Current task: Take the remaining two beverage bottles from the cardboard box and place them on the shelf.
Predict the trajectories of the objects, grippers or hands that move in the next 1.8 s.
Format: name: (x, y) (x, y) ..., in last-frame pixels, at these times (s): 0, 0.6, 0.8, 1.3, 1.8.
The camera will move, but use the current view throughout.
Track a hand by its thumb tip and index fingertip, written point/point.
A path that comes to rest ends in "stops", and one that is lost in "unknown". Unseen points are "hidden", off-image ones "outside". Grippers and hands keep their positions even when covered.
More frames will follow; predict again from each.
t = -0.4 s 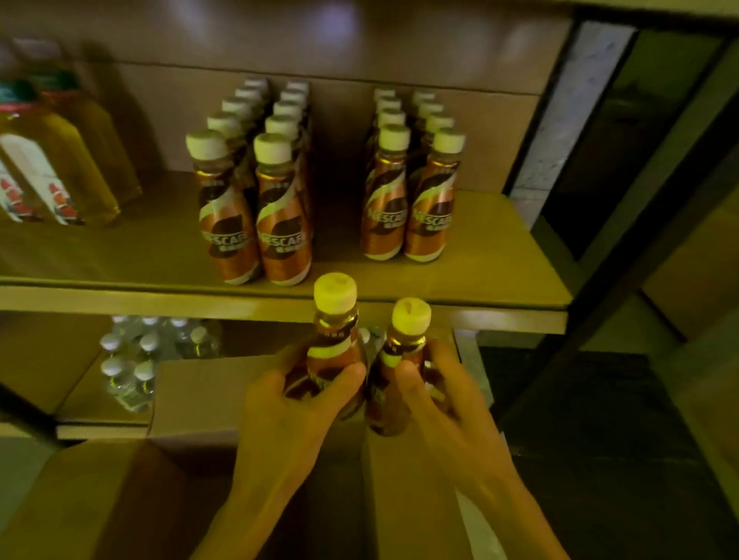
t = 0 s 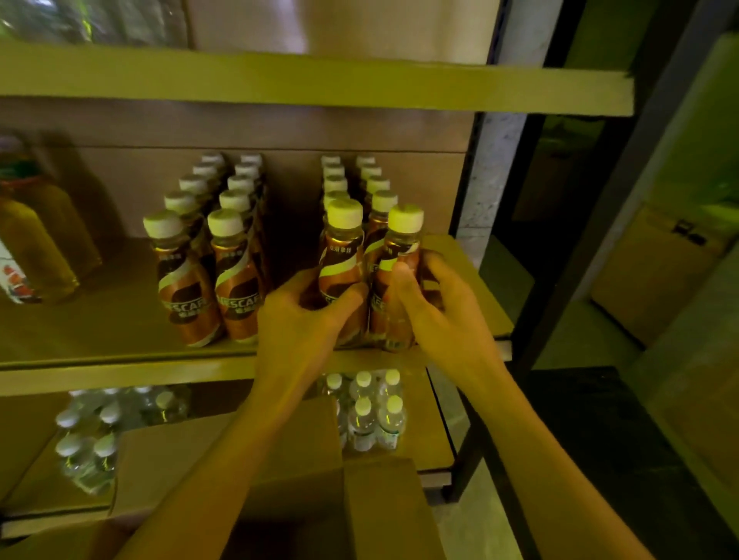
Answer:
left hand: (359, 287)/(349, 272) (365, 297)/(339, 272) (358, 321)/(335, 283) (360, 323)/(328, 291) (356, 319)/(329, 288)
right hand: (396, 264)/(389, 258) (385, 277)/(402, 253) (355, 321)/(400, 287) (388, 329)/(397, 279) (373, 318)/(396, 281)

